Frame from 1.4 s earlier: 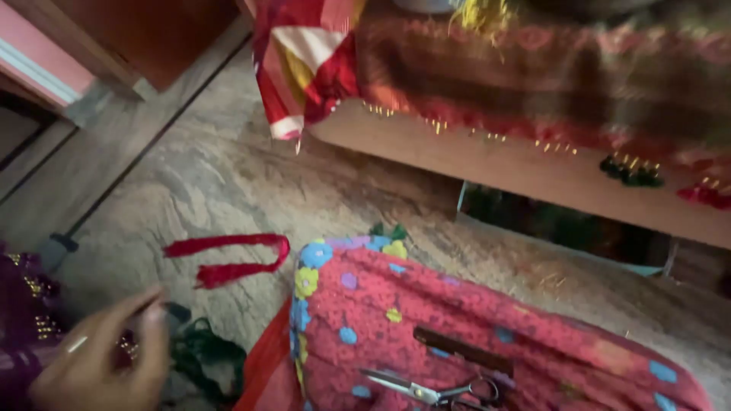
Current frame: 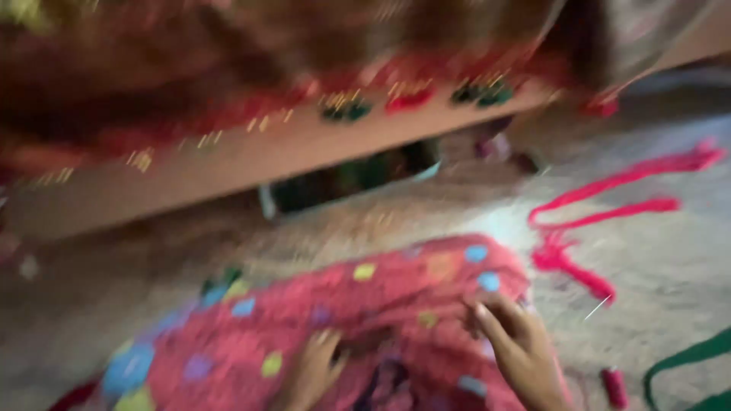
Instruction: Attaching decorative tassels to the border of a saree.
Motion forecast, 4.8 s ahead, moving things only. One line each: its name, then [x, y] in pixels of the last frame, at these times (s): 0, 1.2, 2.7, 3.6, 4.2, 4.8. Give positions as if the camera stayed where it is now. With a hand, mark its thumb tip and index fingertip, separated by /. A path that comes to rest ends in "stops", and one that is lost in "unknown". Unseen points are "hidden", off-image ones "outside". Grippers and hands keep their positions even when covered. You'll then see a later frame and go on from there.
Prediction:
dark brown comb: [363, 341] [335, 303] [338, 316] [341, 335] stops
steel sewing needle: [597, 308] [597, 308] [597, 308] [597, 308] [586, 292] [577, 281]
left hand: [343, 359]/[338, 338] [342, 332]/[346, 328] [332, 340]/[341, 330] [446, 309]/[441, 308] [506, 354]/[505, 355] [506, 342]/[492, 347]
right hand: [499, 321]/[491, 316] [527, 324]/[527, 321] [377, 297]/[379, 290] [503, 253]/[503, 246] [525, 215]/[529, 211] [561, 284]/[570, 293]

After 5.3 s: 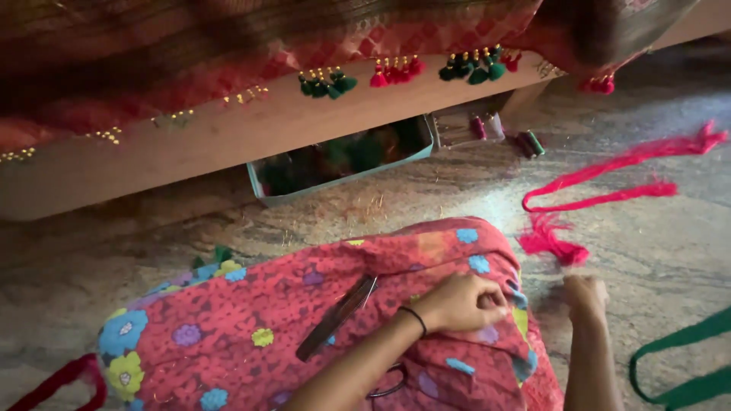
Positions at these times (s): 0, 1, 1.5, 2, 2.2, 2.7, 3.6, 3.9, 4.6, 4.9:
dark brown comb: [336, 317] [336, 317] [336, 317] [362, 289] [401, 294] [510, 306] [495, 258] [499, 257] [513, 265] [492, 255]
short bright pink thread bundle: [553, 243] [381, 285] [362, 327] [430, 212] [515, 204] [500, 265] [470, 280] [465, 287] [457, 288] [451, 283]
steel sewing needle: [538, 285] [359, 316] [372, 249] [465, 177] hidden hidden hidden hidden hidden hidden
left hand: [504, 315]/[500, 306] [392, 286]/[396, 284] [361, 266]/[376, 268] [438, 184]/[451, 179] [528, 173]/[541, 172] [478, 256]/[486, 259] [435, 288]/[445, 293] [431, 294]/[441, 298] [415, 301]/[426, 304] [421, 299]/[430, 305]
right hand: [570, 282]/[574, 284] [488, 237]/[495, 223] [496, 213]/[503, 216] [355, 333]/[336, 318] [349, 309]/[331, 292] [496, 312]/[510, 311] [504, 276]/[507, 241] [517, 272]/[507, 240] [514, 289]/[504, 265] [494, 283]/[496, 258]

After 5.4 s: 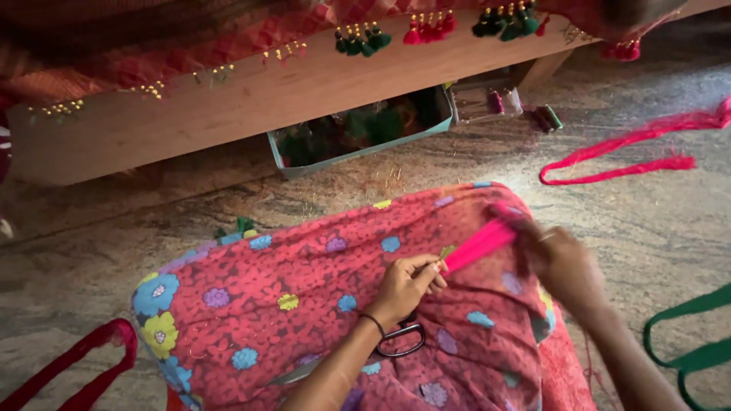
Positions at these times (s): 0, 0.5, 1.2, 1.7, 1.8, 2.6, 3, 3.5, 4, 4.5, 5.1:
short bright pink thread bundle: [480, 244] [463, 248] [379, 203] [345, 140] [353, 141] [329, 69] [335, 116] [357, 124] [345, 109] [345, 112] [345, 115]
steel sewing needle: hidden hidden [385, 168] hidden hidden hidden [329, 58] [342, 62] [322, 54] [339, 68] [334, 67]
left hand: [436, 265]/[446, 270] [416, 260]/[426, 265] [371, 170]/[376, 164] [288, 67]/[293, 66] [295, 64]/[306, 62] [296, 84]/[298, 83] [298, 79]/[298, 75] [298, 56]/[302, 54] [301, 68]/[304, 64] [293, 71]/[302, 65] [286, 71]/[299, 63]
right hand: [523, 252]/[521, 224] [529, 254]/[526, 231] [402, 172]/[397, 160] [376, 92]/[368, 84] [370, 100]/[364, 89] [308, 55]/[301, 49] [337, 67]/[336, 60] [353, 78]/[349, 69] [328, 69]/[321, 57] [322, 66]/[320, 59] [317, 67]/[315, 62]

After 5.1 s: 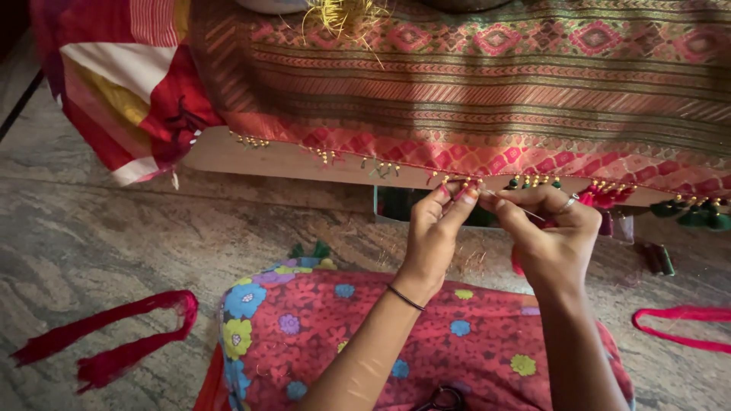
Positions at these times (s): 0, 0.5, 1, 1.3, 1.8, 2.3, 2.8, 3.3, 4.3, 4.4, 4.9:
short bright pink thread bundle: [519, 258] [508, 257] [515, 265] [513, 260] [483, 224] [485, 219] [488, 213] [486, 263] [515, 175] [517, 171] [534, 127]
steel sewing needle: [522, 209] [518, 209] [519, 209] [517, 205] [513, 209] [508, 213] [502, 218] [497, 159] hidden hidden outside
left hand: [471, 193]/[481, 186] [469, 195]/[479, 186] [469, 194]/[478, 186] [471, 196]/[478, 191] [479, 197]/[477, 199] [482, 203]/[473, 201] [490, 226]/[489, 181] [509, 203]/[519, 193] [506, 176]/[524, 186] [505, 177]/[524, 188] [501, 186]/[516, 201]
right hand: [504, 202]/[502, 196] [503, 201]/[499, 195] [501, 201]/[498, 195] [500, 200]/[498, 192] [487, 199]/[486, 192] [501, 194]/[497, 185] [524, 207]/[515, 203] [518, 179]/[511, 177] [572, 19]/[555, 6] outside outside

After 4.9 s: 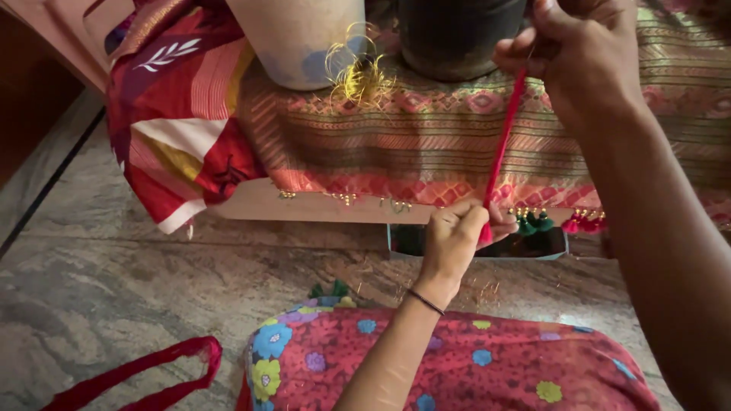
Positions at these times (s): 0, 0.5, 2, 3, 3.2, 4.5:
short bright pink thread bundle: [499, 160] [501, 156] [472, 239] [473, 241] [469, 238] [467, 257]
left hand: [481, 208]/[494, 220] [479, 216]/[494, 208] [446, 216]/[455, 218] [468, 220]/[478, 219] [463, 222]/[477, 226] [473, 218]/[488, 216]
right hand: outside/[533, 9] [566, 25]/[565, 30] [474, 237]/[460, 241] [480, 274]/[467, 283] [465, 274]/[456, 283] [495, 305]/[492, 292]

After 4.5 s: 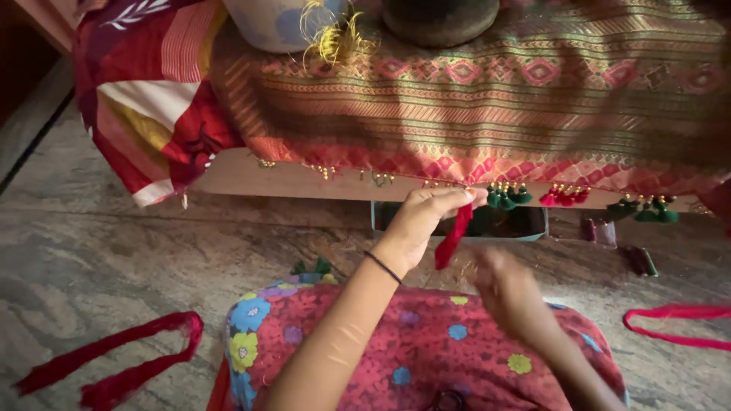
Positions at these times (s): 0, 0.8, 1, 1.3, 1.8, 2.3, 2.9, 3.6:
dark brown comb: hidden [506, 229] [505, 222] [511, 229] [511, 222] [501, 262] [468, 356] [468, 356]
short bright pink thread bundle: [455, 234] [448, 227] [454, 220] [451, 232] [451, 213] [450, 222] [453, 237] [451, 241]
left hand: [462, 195]/[477, 193] [448, 193]/[464, 196] [447, 193]/[463, 195] [450, 194]/[465, 198] [458, 195]/[469, 193] [453, 193]/[467, 201] [453, 220]/[453, 222] [457, 196]/[467, 195]
right hand: [481, 284]/[478, 271] [544, 238]/[513, 215] [542, 221]/[513, 204] [538, 251]/[535, 238] [528, 218]/[501, 207] [506, 280]/[491, 271] [456, 203]/[441, 206] [458, 211]/[445, 202]

